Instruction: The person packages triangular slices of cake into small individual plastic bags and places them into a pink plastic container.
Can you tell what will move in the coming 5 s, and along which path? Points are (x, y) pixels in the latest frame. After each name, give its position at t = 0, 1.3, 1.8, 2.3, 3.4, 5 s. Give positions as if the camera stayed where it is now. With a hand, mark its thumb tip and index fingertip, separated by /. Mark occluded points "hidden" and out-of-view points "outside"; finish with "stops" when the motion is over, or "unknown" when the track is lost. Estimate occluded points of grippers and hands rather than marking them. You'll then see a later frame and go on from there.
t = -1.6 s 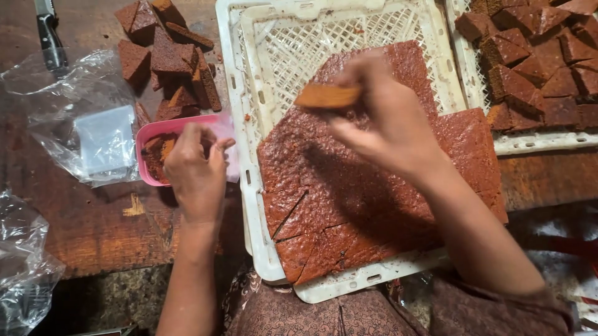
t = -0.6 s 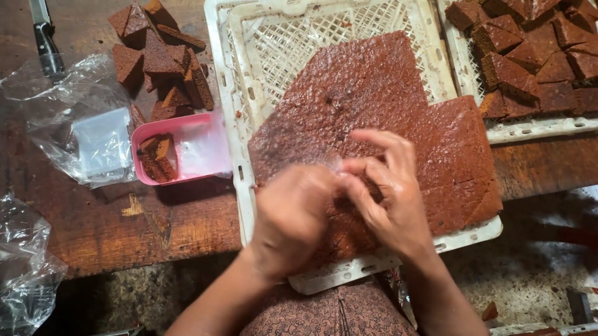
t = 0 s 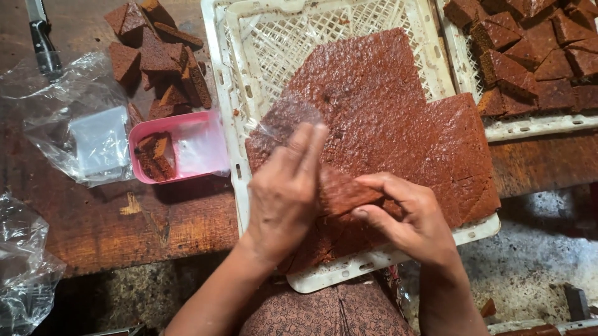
triangular cake slice: (346, 193) (339, 151) (324, 138) hidden hidden hidden
small clear plastic bag: (288, 126) (315, 128) (343, 146) (467, 33) hidden hidden
left hand: (296, 158)/(320, 126) (360, 197)/(381, 169) (366, 218)/(399, 184) (222, 138)/(197, 107) (217, 150)/(214, 140) (197, 133)/(197, 128)
right hand: (358, 213)/(353, 182) (367, 191)/(373, 194) (350, 190)/(357, 152) (469, 43)/(499, 68) (300, 149)/(280, 108) (301, 186)/(231, 174)

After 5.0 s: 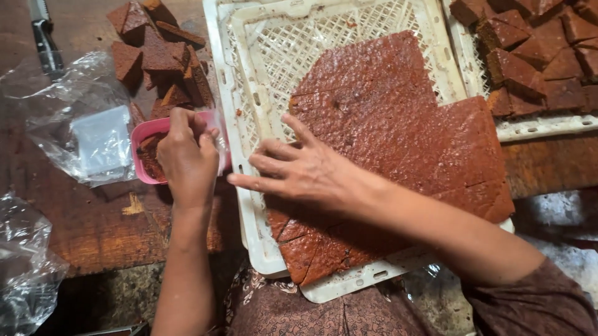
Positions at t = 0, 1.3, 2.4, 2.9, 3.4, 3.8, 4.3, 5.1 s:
triangular cake slice: hidden hidden (368, 166) (338, 196) (332, 149) (330, 156) hidden hidden
small clear plastic bag: hidden hidden (214, 133) (269, 109) (360, 132) (358, 144) (478, 57) hidden
small clear plastic bag: hidden hidden hidden (223, 140) (223, 140) (261, 117) (309, 88) (328, 111)
left hand: (199, 133)/(199, 128) (227, 139)/(208, 105) (222, 139)/(216, 128) (299, 178)/(311, 142) (377, 222)/(406, 201) (311, 123)/(308, 102) (266, 72)/(268, 88) (298, 98)/(283, 93)
right hand: (304, 187)/(233, 175) (326, 172)/(287, 141) (377, 180)/(371, 152) (336, 215)/(341, 177) (354, 189)/(348, 165) (370, 189)/(355, 173) (495, 68)/(507, 60) (333, 89)/(339, 89)

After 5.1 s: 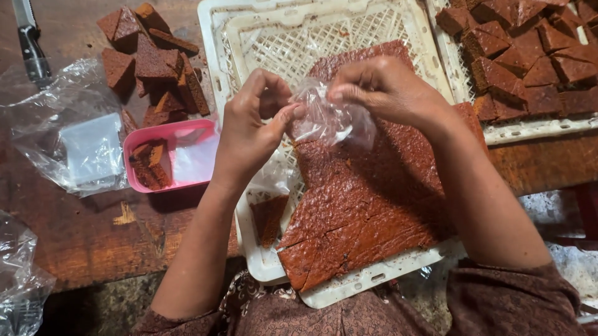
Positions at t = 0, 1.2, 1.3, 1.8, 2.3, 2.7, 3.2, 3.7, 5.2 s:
triangular cake slice: (269, 217) (367, 154) (384, 142) (357, 101) hidden hidden hidden hidden hidden
small clear plastic bag: (329, 117) (337, 92) (345, 88) (379, 104) hidden hidden hidden hidden hidden
small clear plastic bag: hidden hidden hidden hidden hidden (317, 126) (344, 164) (345, 166) (298, 108)
left hand: (298, 104)/(284, 99) (308, 102)/(322, 70) (321, 106)/(339, 71) (398, 154)/(414, 132) (319, 69)/(330, 65) (264, 72)/(265, 51) (320, 142)/(313, 121) (306, 150)/(307, 139) (307, 125)/(314, 130)
right hand: (331, 96)/(337, 95) (384, 157)/(367, 129) (403, 168)/(378, 132) (397, 146)/(383, 115) (388, 100)/(361, 59) (337, 136)/(334, 145) (393, 167)/(378, 169) (364, 113)/(359, 113) (391, 178)/(374, 150)

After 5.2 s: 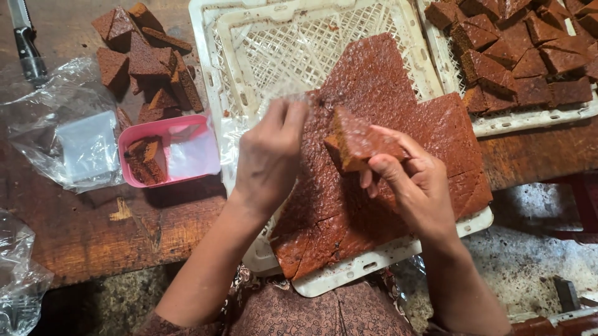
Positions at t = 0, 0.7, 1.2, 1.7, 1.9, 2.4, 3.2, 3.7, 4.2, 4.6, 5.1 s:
triangular cake slice: (364, 138) (355, 111) (332, 106) hidden hidden hidden hidden hidden hidden hidden hidden
small clear plastic bag: (285, 98) (357, 98) (348, 115) hidden hidden hidden hidden hidden hidden hidden hidden
small clear plastic bag: (234, 140) (234, 140) (234, 140) (234, 140) (279, 141) (307, 147) (331, 154) (347, 155) (346, 153) (359, 183) (267, 78)
left hand: (294, 114)/(301, 120) (391, 161)/(394, 127) (372, 188)/(394, 171) (242, 125)/(238, 123) (255, 117)/(254, 109) (284, 132)/(276, 112) (322, 139)/(312, 104) (333, 149)/(318, 104) (337, 160)/(325, 124) (320, 159)/(317, 128) (250, 122)/(276, 103)
right hand: (376, 164)/(361, 139) (376, 145)/(386, 152) (353, 159)/(341, 140) (338, 58)/(324, 28) (271, 138)/(261, 122) (327, 99)/(325, 118) (354, 113)/(381, 89) (342, 124)/(353, 81) (353, 109)/(372, 48) (339, 125)/(347, 79) (377, 167)/(356, 138)

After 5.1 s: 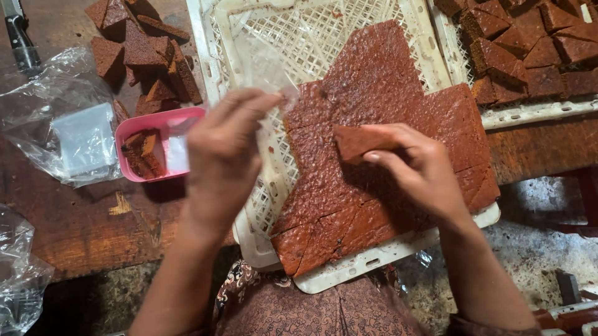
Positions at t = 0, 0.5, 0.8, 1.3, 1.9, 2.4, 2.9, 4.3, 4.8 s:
triangular cake slice: (361, 143) (374, 145) (322, 119) (308, 163) hidden hidden hidden hidden hidden
triangular cake slice: hidden hidden hidden hidden hidden hidden hidden (388, 155) (395, 196)
small clear plastic bag: (266, 70) (304, 84) (323, 113) (327, 159) hidden hidden hidden hidden hidden
small clear plastic bag: hidden hidden hidden hidden hidden hidden hidden (194, 136) (213, 143)
white plastic lattice tray: (347, 133) (347, 133) (347, 133) (347, 133) (347, 133) (344, 136) (362, 119) stops
large brown cake slab: (380, 154) (380, 154) (380, 154) (380, 154) (380, 154) (377, 151) (383, 133) stops
pink plastic container: (165, 145) (165, 145) (165, 145) (165, 145) (165, 145) (163, 148) (152, 142) stops
left hand: (249, 116)/(276, 96) (339, 151)/(353, 122) (351, 167)/(362, 139) (208, 120)/(188, 99) (203, 135)/(200, 112) (156, 132)/(156, 135) (179, 124)/(177, 120) (197, 138)/(190, 116) (226, 153)/(230, 142)
right hand: (381, 162)/(360, 133) (365, 155)/(382, 138) (353, 155)/(353, 145) (346, 190)/(329, 181) (316, 246)/(264, 216) (302, 266)/(261, 225) (294, 234)/(256, 188) (401, 147)/(396, 131) (393, 164)/(390, 153)

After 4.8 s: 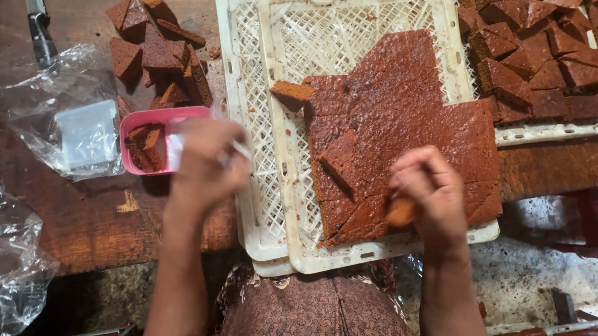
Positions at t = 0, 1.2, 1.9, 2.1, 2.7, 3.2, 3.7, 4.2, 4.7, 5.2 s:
triangular cake slice: (404, 207) (391, 167) (356, 132) (331, 140) hidden hidden hidden hidden hidden hidden
triangular cake slice: (292, 94) (292, 94) (292, 94) (292, 94) (289, 93) (390, 152) stops
small clear plastic bag: (229, 145) (312, 131) (361, 124) (349, 140) hidden hidden hidden hidden hidden hidden
small clear plastic bag: hidden hidden hidden hidden (211, 126) (211, 133) (212, 120) (316, 204) (370, 127) (280, 164)
left hand: (240, 155)/(245, 144) (271, 130)/(279, 105) (387, 197)/(406, 164) (358, 198)/(383, 171) (217, 139)/(211, 133) (223, 135)/(208, 134) (212, 132)/(211, 132) (327, 195)/(335, 161) (344, 199)/(328, 141) (259, 128)/(255, 133)
right hand: (403, 175)/(400, 165) (420, 163)/(402, 148) (377, 176)/(382, 175) (364, 183)/(349, 173) (303, 115)/(292, 80) (399, 169)/(403, 145) (376, 175)/(400, 147) (338, 196)/(362, 119) (380, 137)/(402, 109) (407, 140)/(422, 122)

